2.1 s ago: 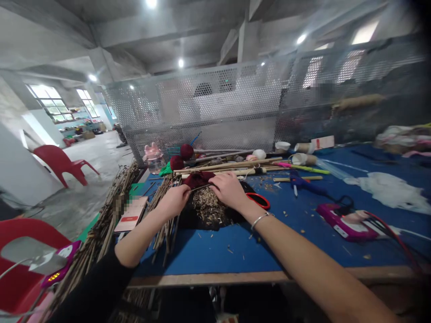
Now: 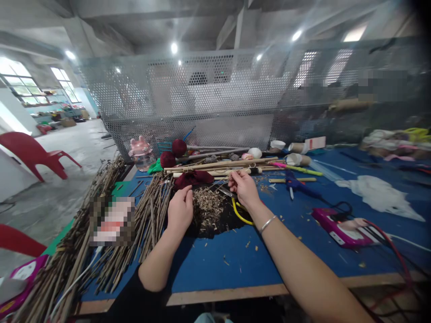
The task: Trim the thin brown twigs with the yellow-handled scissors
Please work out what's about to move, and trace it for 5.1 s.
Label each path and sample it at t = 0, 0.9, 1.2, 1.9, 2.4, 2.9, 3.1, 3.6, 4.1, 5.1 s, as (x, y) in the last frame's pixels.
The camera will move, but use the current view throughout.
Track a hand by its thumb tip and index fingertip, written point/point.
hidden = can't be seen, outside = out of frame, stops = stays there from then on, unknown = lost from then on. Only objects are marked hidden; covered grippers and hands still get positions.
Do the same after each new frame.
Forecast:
scissors with yellow and red handles: (235, 202) (235, 202) (235, 202) (236, 200) (240, 192) (221, 202) stops
thin brown twig: (211, 186) (218, 189) (214, 196) (211, 202) (214, 222) (216, 225) (215, 224) stops
left hand: (192, 193)/(193, 187) (198, 196)/(201, 195) (206, 199)/(211, 202) (212, 207)/(211, 212) (219, 215)/(214, 212) (220, 215)/(214, 215) (219, 214)/(213, 215) (218, 217)/(215, 217) (215, 217)/(213, 216) (212, 215)/(211, 214)
right hand: (232, 171)/(232, 176) (235, 170)/(237, 176) (219, 182)/(220, 187) (239, 207)/(239, 197) (236, 200)/(234, 187) (215, 214)/(215, 194) (214, 216)/(214, 194) (213, 213)/(214, 195) (214, 209)/(215, 199) (215, 214)/(217, 198)

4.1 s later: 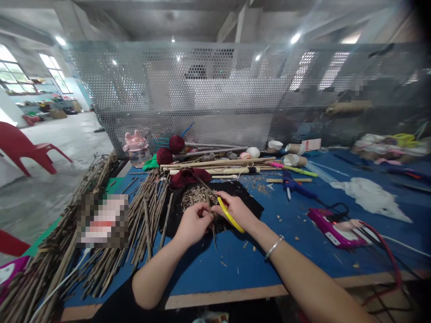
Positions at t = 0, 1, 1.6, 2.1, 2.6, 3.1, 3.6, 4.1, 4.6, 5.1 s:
scissors with yellow and red handles: (220, 202) (220, 202) (219, 202) (222, 202) (223, 199) (236, 198) (231, 196) (223, 201) stops
thin brown twig: (213, 223) (211, 221) (211, 220) (211, 219) (208, 216) (210, 208) (206, 204) (209, 216) (208, 213) (208, 210)
left hand: (213, 217)/(212, 216) (210, 215)/(210, 213) (212, 214)/(211, 215) (214, 207)/(212, 205) (214, 205)/(212, 203) (215, 207)/(215, 208) (212, 202)/(211, 202) (215, 206)/(215, 205) (213, 205)/(213, 204) (211, 203)/(212, 202)
right hand: (212, 209)/(214, 198) (213, 213)/(215, 197) (211, 212)/(213, 197) (213, 214)/(214, 196) (214, 211)/(216, 194) (229, 204)/(226, 192) (222, 205)/(223, 190) (212, 215)/(214, 192) (213, 210)/(216, 197) (212, 215)/(214, 194)

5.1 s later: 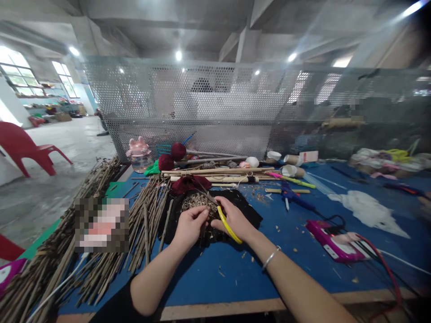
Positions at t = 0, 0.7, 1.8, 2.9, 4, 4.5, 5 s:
scissors with yellow and red handles: (220, 209) (221, 210) (220, 210) (217, 214) (234, 199) (221, 207) (221, 208)
thin brown twig: (207, 218) (207, 219) (204, 217) (201, 222) (218, 220) (207, 220) (207, 218)
left hand: (211, 211)/(211, 210) (211, 210)/(211, 209) (207, 207)/(206, 204) (206, 207)/(202, 211) (219, 224)/(219, 230) (213, 211)/(213, 214) (211, 211)/(212, 214)
right hand: (211, 222)/(213, 201) (211, 218)/(214, 207) (211, 218)/(213, 206) (209, 219)/(210, 210) (220, 206)/(223, 196) (210, 220)/(214, 200) (211, 217)/(215, 206)

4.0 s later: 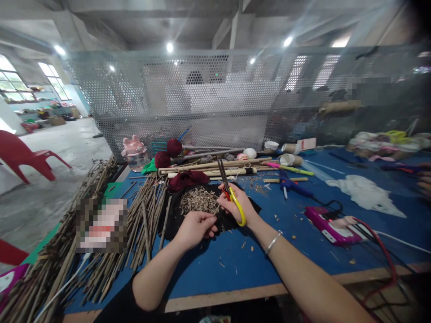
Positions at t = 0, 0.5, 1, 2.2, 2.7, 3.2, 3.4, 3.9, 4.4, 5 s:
scissors with yellow and red handles: (231, 191) (219, 200) (219, 201) (217, 204) (217, 204) (215, 204) (214, 204) stops
thin brown twig: (216, 214) (205, 214) (205, 212) (206, 213) (204, 213) (204, 210) stops
left hand: (217, 217)/(217, 223) (210, 205)/(211, 208) (208, 205)/(210, 208) (210, 205)/(211, 211) (207, 205)/(209, 212) (207, 204)/(209, 210) (207, 205)/(208, 213) (206, 204)/(207, 206) stops
right hand: (217, 199)/(220, 190) (208, 214)/(212, 193) (209, 211)/(213, 199) (207, 212)/(211, 194) (208, 212)/(212, 199) (206, 215)/(209, 196) (205, 216)/(208, 193) (204, 213)/(209, 200) (203, 216)/(207, 197) (202, 215)/(206, 202)

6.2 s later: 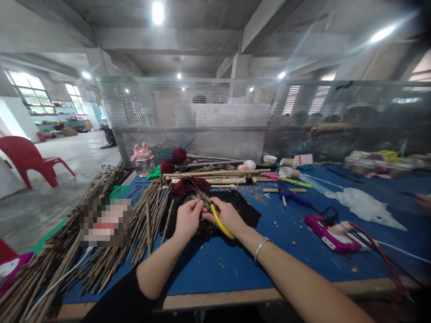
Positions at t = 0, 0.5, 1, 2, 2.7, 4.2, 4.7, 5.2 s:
scissors with yellow and red handles: (213, 208) (222, 200) (227, 198) (214, 205) (215, 208) stops
thin brown twig: (202, 209) (209, 211) (216, 216) (200, 205) (204, 209) (199, 209) stops
left hand: (205, 202)/(207, 205) (215, 212)/(208, 197) (217, 215)/(217, 222) (204, 198)/(205, 199) (206, 201)/(209, 202) (202, 200)/(204, 200) (205, 202)/(207, 210) (204, 200)/(206, 207)
right hand: (204, 216)/(207, 207) (212, 205)/(211, 201) (216, 202)/(216, 195) (205, 213)/(208, 196) (204, 212)/(204, 202) (201, 220)/(204, 201) (203, 220)/(207, 204) (204, 218)/(205, 208)

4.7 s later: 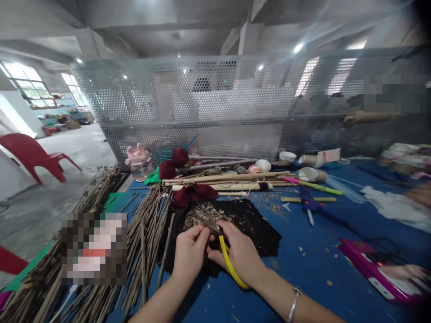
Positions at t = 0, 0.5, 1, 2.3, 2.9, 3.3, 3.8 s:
left hand: (211, 227)/(214, 236) (210, 226)/(212, 231) (209, 226)/(211, 232) (206, 223)/(205, 225) (208, 225)/(207, 227) (206, 224)/(206, 224) (209, 226)/(209, 226)

